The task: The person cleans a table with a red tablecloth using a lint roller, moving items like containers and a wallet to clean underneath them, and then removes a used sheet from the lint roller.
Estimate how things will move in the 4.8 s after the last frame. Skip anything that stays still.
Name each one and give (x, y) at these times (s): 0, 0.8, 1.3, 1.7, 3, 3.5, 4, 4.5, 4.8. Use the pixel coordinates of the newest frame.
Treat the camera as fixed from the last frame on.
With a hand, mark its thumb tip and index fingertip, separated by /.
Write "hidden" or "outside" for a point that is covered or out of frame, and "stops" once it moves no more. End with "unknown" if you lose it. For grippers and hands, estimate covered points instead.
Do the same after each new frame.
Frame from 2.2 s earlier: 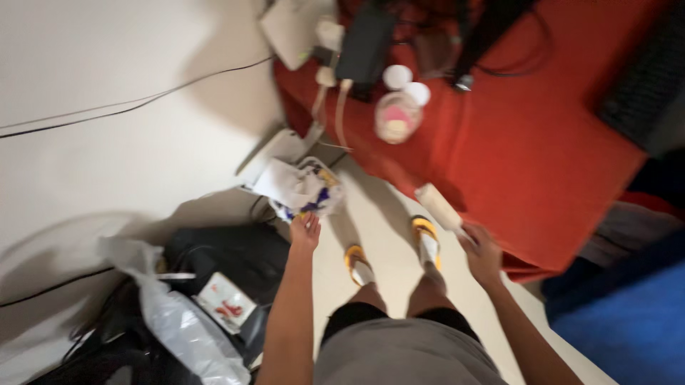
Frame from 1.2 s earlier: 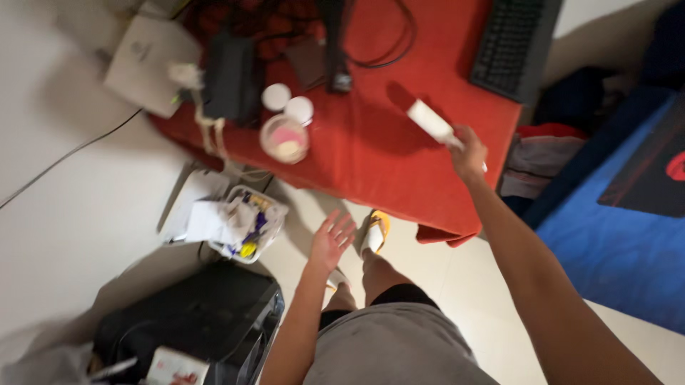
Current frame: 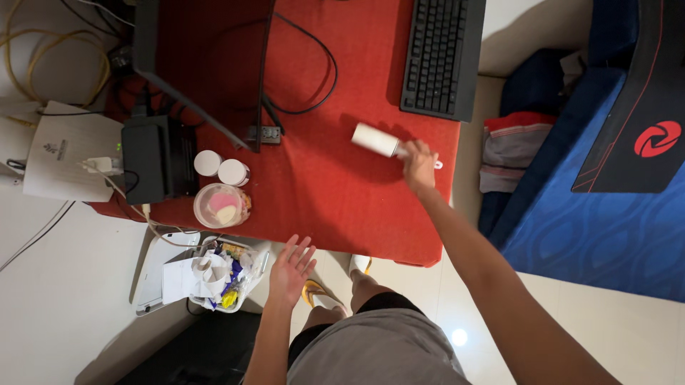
white lint roller: (392, 147) (423, 147) (393, 258) (438, 145) (442, 169) (431, 170) (410, 266) (448, 145) (422, 205)
left hand: (286, 247)/(296, 236) (297, 240)/(307, 231) (302, 238)/(312, 229) (298, 243)/(309, 234) (297, 255)/(307, 245) (288, 267)/(299, 257) (298, 260)/(309, 249) (289, 262)/(300, 252) (292, 259)/(302, 249)
right hand: (407, 155)/(403, 148) (434, 159)/(433, 152) (412, 266)/(407, 257) (455, 150)/(458, 150) (468, 170)/(465, 171) (460, 167)/(467, 182) (435, 257)/(441, 274) (479, 143)/(482, 164) (452, 205)/(457, 214)

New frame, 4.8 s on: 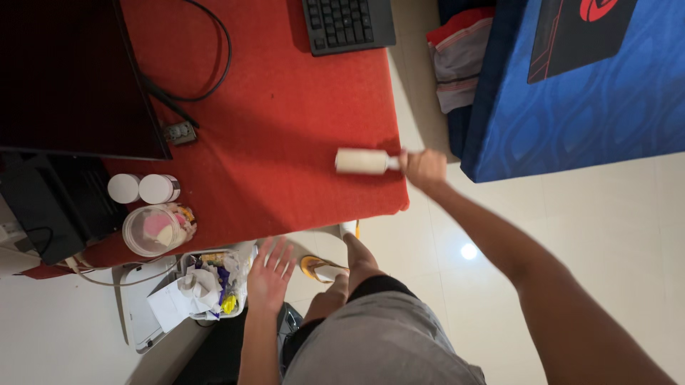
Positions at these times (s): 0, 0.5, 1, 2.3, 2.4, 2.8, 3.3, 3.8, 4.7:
white lint roller: (377, 161) (367, 176) (364, 231) (349, 185) (336, 204) (354, 189) (327, 198) (341, 171) (333, 191)
left hand: (261, 251)/(270, 239) (261, 249)/(272, 237) (260, 268)/(270, 255) (257, 276)/(266, 262) (255, 277)/(264, 263) (255, 278)/(264, 263) (257, 279)/(266, 264) (255, 280)/(263, 266) (264, 274)/(272, 260)
right hand: (404, 153)/(412, 160) (393, 167)/(402, 184) (387, 209)/(395, 218) (358, 199)/(371, 191) (352, 219)/(364, 211) (363, 206)/(376, 203) (345, 216)/(346, 226) (353, 185)/(364, 173) (347, 208)/(355, 202)

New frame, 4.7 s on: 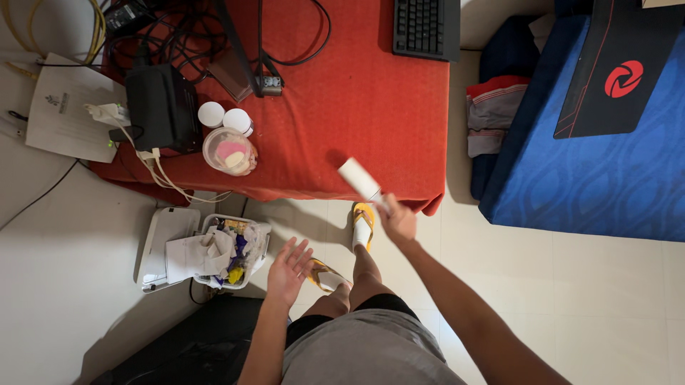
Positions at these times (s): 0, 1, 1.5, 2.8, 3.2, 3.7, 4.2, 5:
white lint roller: (367, 187) (344, 191) (348, 176) (347, 160) (351, 128) stops
clear round container with pink contents: (229, 151) (229, 151) (229, 151) (203, 105) (181, 119) (178, 132) (165, 181) outside
small white jar: (238, 122) (238, 122) (238, 122) (238, 122) (187, 65) (145, 45) (161, 96) outside
small white jar: (211, 114) (211, 114) (211, 114) (211, 114) (211, 114) (211, 114) (130, 103) outside
left hand: (286, 248)/(295, 238) (284, 247)/(292, 237) (278, 251)/(285, 240) (272, 152)/(213, 134) (266, 167)/(210, 145) (263, 174)/(211, 149) (258, 198)/(209, 171) outside
right hand: (376, 205)/(385, 202) (360, 204)/(367, 194) (358, 189)/(364, 184) (361, 170)/(363, 160) (265, 128)/(256, 97) (231, 102)/(224, 69) (238, 122)/(221, 86) outside

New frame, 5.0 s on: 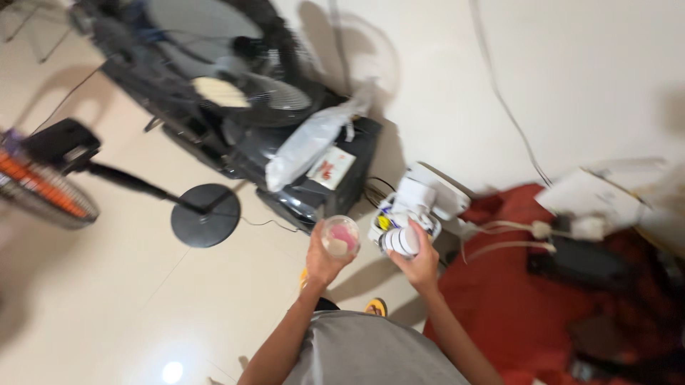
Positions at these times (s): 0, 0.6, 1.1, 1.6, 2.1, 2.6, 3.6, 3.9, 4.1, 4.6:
clear round container with pink contents: (339, 237) (203, 215) (144, 171) (83, 81) (94, 63) (114, 59) outside hidden hidden hidden
small white jar: (406, 241) (234, 187) (148, 126) (81, 63) (90, 49) (118, 54) outside hidden hidden hidden
small white jar: (391, 241) (236, 199) (156, 143) (87, 79) (93, 62) (120, 63) outside hidden hidden hidden
left hand: (354, 254)/(319, 219) (240, 226)/(196, 212) (183, 178)/(138, 184) (112, 92)/(67, 87) (119, 78)/(82, 63) (135, 74)/(96, 55) (79, 17)/outside (268, 137)/(281, 121) (355, 276)/(370, 268) (406, 343)/(411, 343)
right hand: (391, 250)/(412, 221) (250, 208)/(249, 174) (179, 157)/(160, 124) (112, 94)/(95, 57) (119, 81)/(110, 46) (142, 80)/(132, 47) (88, 54)/outside (288, 186)/(316, 165) (344, 326)/(363, 313) outside

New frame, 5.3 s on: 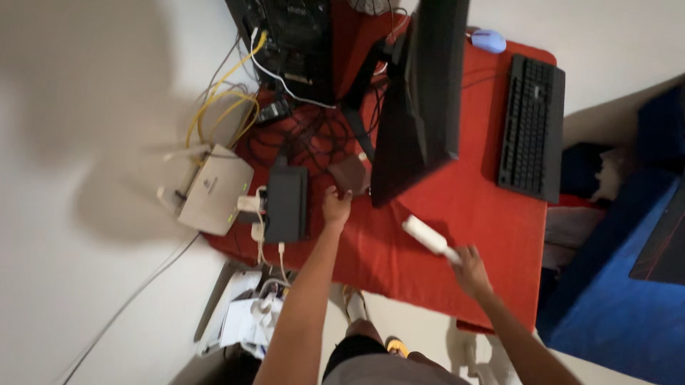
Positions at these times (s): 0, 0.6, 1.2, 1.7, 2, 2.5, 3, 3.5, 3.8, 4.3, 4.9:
white lint roller: (436, 242) (388, 251) (334, 206) (336, 249) (339, 209) (355, 226) (355, 225) (354, 226) (353, 221) (345, 194) (341, 225)
brown leather wallet: (349, 175) (319, 193) (306, 328) (298, 308) (307, 259) (282, 184) (291, 184) (283, 182) stops
black power box with white plugs: (286, 203) (286, 203) (286, 203) (286, 203) (286, 203) (286, 203) (286, 203) (287, 183) (292, 186) stops
left hand: (350, 191)/(333, 186) (320, 205)/(304, 202) (303, 339)/(292, 334) (293, 317)/(284, 313) (297, 270)/(286, 262) (266, 191)/(255, 183) (274, 188)/(265, 171) (308, 195)/(268, 173) (310, 214)/(277, 169) (304, 218)/(279, 171) (301, 217)/(275, 169)
right hand: (453, 260)/(456, 249) (407, 272)/(406, 259) (351, 219)/(351, 206) (360, 261)/(357, 247) (350, 225)/(355, 214) (368, 245)/(370, 234) (369, 245)/(370, 234) (369, 246)/(370, 235) (366, 242)/(367, 231) (356, 215)/(357, 203) (364, 237)/(353, 227)

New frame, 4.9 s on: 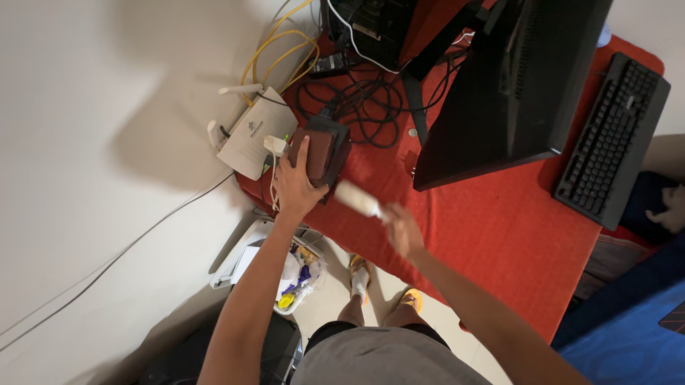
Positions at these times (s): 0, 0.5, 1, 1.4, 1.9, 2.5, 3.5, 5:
white lint roller: (367, 204) (379, 170) (359, 226) (350, 234) (356, 245) (382, 221) (342, 275) (361, 272)
brown leather wallet: (312, 154) (312, 154) (311, 153) (313, 155) (313, 159) (287, 179) stops
black power box with white plugs: (322, 155) (323, 155) (322, 154) (321, 153) (321, 155) (297, 179) stops
left hand: (326, 190)/(305, 136) (327, 191)/(306, 137) (326, 191)/(305, 136) (327, 191)/(306, 139) (330, 194)/(306, 142) (316, 220)/(284, 195) outside outside
right hand: (389, 220)/(379, 207) (390, 195)/(390, 178) (389, 234)/(378, 221) (378, 250)/(367, 238) (382, 260)/(372, 247) (405, 240)/(397, 229) (363, 288)/(375, 279) (381, 284)/(389, 275)

